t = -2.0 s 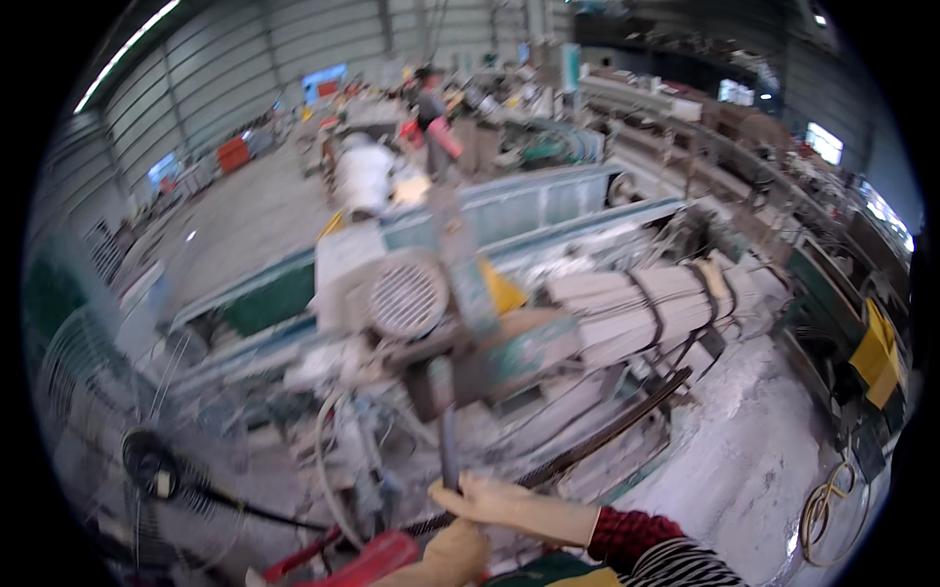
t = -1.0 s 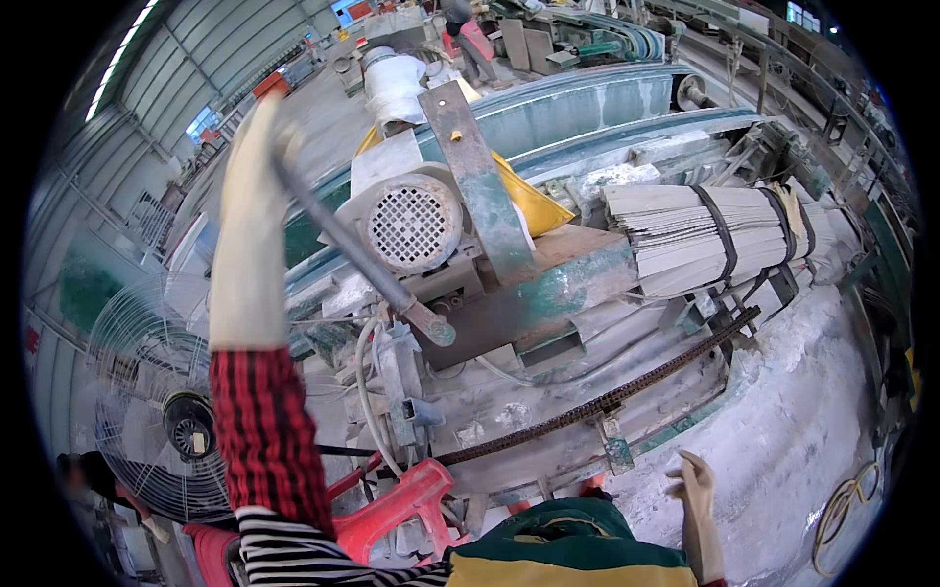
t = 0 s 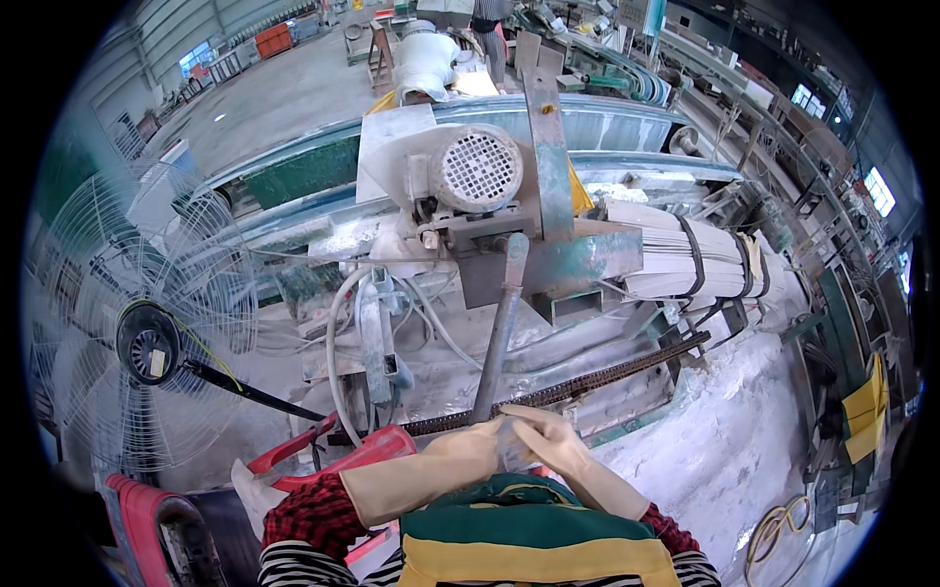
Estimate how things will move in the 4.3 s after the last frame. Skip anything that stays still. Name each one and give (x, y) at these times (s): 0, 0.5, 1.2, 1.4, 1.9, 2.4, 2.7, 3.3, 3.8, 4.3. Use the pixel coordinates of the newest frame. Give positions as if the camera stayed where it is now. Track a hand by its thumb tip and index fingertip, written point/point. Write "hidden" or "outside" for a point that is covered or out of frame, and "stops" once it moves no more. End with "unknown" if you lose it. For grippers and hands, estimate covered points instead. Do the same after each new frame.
long metal crank handle: (499, 340) (500, 335) (481, 341) (429, 304) (364, 277) (455, 304) (531, 326) (507, 338) (418, 328) hidden
left hand: (486, 462)/(492, 454) (491, 459)/(504, 446) (425, 419)/(433, 422) (315, 346)/(331, 341) (225, 232)/(235, 233) (652, 116)/(632, 104) (604, 408)/(602, 403) (523, 484)/(520, 477) (346, 394)/(355, 373) (307, 239)/(320, 236)
right hand: (518, 423)/(509, 409) (484, 403)/(489, 403) (439, 398)/(457, 412) (366, 339)/(374, 367) (617, 425)/(609, 420) (636, 456)/(627, 452) (650, 442)/(641, 439) (524, 419)/(514, 409) (338, 365)/(335, 384) (573, 398)/(562, 401)

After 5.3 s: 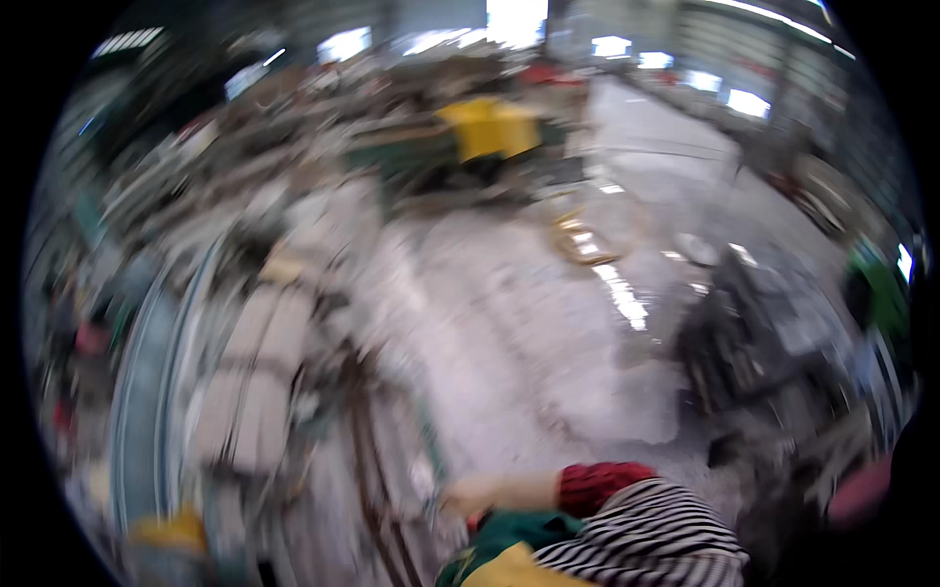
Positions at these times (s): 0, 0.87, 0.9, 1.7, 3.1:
right hand: (451, 516)/(443, 511) (527, 517)/(522, 516) (525, 517)/(518, 516) (604, 323)/(596, 323) (486, 402)/(477, 406)

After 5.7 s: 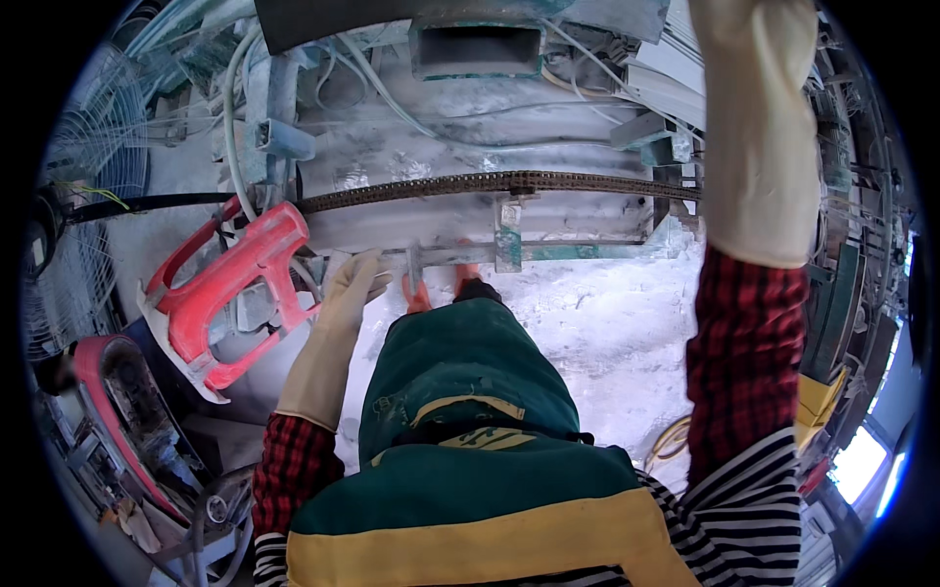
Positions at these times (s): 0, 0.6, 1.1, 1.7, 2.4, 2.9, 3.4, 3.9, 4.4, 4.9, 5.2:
long metal crank handle: hidden (477, 36) (272, 126) (198, 119) outside (368, 83) (202, 110) (193, 38) (403, 38) (289, 121) (220, 127)
left hand: (368, 267)/(378, 261) (568, 110)/(563, 88) (299, 215)/(320, 225) (117, 230)/(123, 193) unknown

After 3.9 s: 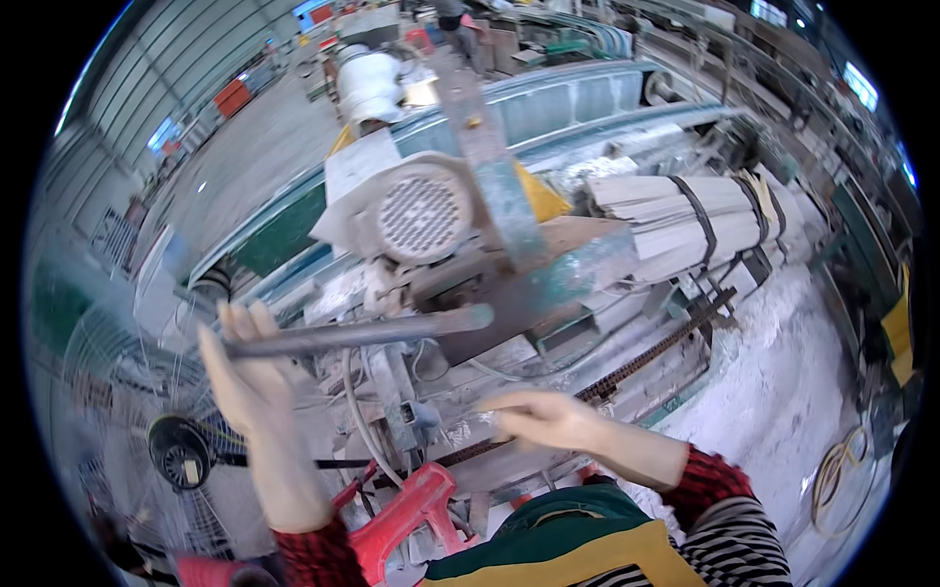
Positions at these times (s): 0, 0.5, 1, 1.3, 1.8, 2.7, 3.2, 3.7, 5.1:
long metal crank handle: (352, 336) (515, 336) (491, 393) (436, 406) (420, 398) (538, 334) (472, 399) (407, 392) (482, 391)
left hand: (205, 326)/(224, 303) (659, 332)/(653, 324) (522, 522)/(516, 521) (449, 526)/(447, 505) (309, 446)/(326, 457) (666, 354)/(662, 352) (457, 532)/(454, 525) (306, 448)/(310, 424) (521, 506)/(517, 505)
right hand: (508, 419)/(490, 406) (735, 411)/(727, 404) (484, 471)/(488, 459) (393, 441)/(384, 451) (504, 447)/(496, 440) (704, 374)/(690, 373) (432, 460)/(425, 455) (390, 439)/(386, 440) (607, 423)/(593, 412)

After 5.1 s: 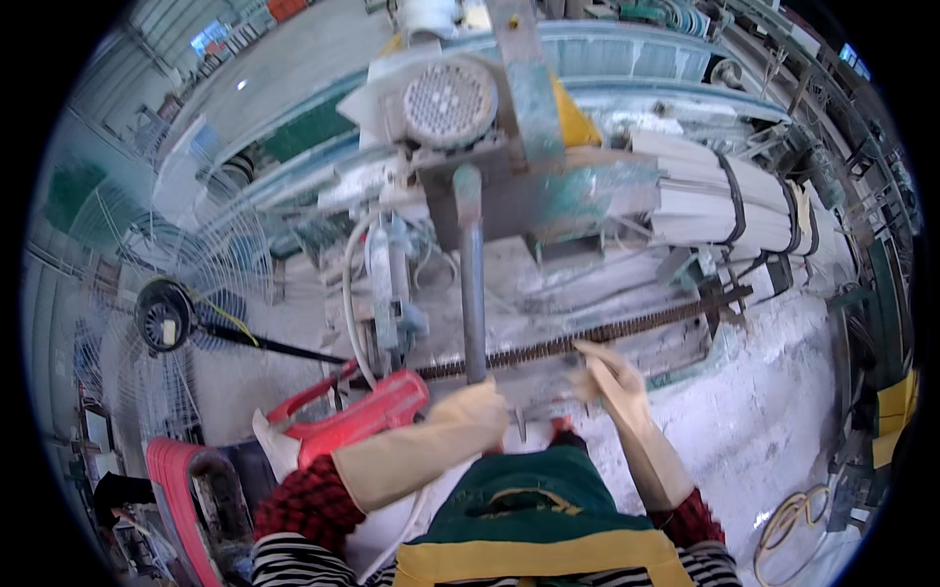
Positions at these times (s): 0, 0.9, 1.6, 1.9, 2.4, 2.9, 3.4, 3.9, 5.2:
long metal crank handle: (472, 293) (519, 300) (354, 226) (343, 211) (355, 203) (334, 210) (333, 215) (336, 221) (212, 232)
left hand: (481, 427)/(478, 425) (506, 425)/(473, 382) (194, 268)/(208, 247) (195, 252)/(206, 232) (212, 252)/(221, 224) (243, 244)/(258, 226) (257, 247)/(274, 232) (309, 253)/(311, 242) (168, 219)/(172, 205)
right hand: (591, 360)/(580, 346) (476, 331)/(472, 333) (325, 218)/(312, 238) (447, 282)/(440, 282) (678, 412)/(669, 405) (666, 384)/(655, 377) (663, 390)/(653, 380) (664, 399)/(661, 385) (259, 236)/(263, 215)

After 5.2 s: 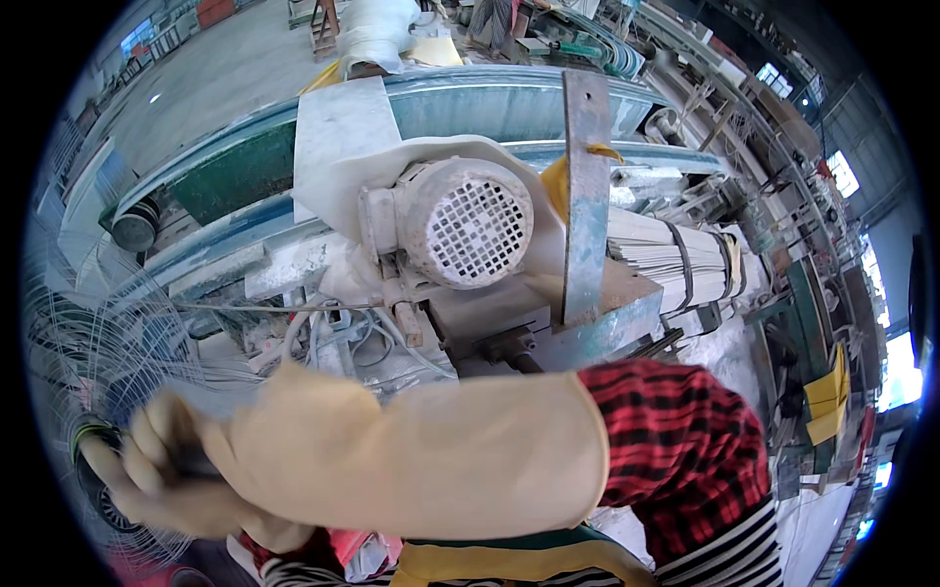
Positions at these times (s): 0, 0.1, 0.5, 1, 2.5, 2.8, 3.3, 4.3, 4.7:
long metal crank handle: (198, 462) (160, 326) (525, 160) (471, 177) (458, 140) (457, 171) (590, 200) (702, 283) (576, 422)
left hand: (119, 448)/(107, 405) (86, 273)/(91, 214) (264, 53)/(279, 41) (377, 183)/(375, 174) (402, 186)/(403, 165) (383, 186)/(379, 172) (331, 197)/(351, 160) (706, 311)/(671, 297) (636, 470)/(644, 453)
right hand: (283, 467)/(270, 428) (280, 370)/(282, 320) (458, 111)/(482, 93) (497, 115)/(486, 112) (480, 132)/(501, 135) (478, 133)/(515, 40) outside/(429, 23) (751, 232)/(727, 227) (643, 449)/(637, 448)

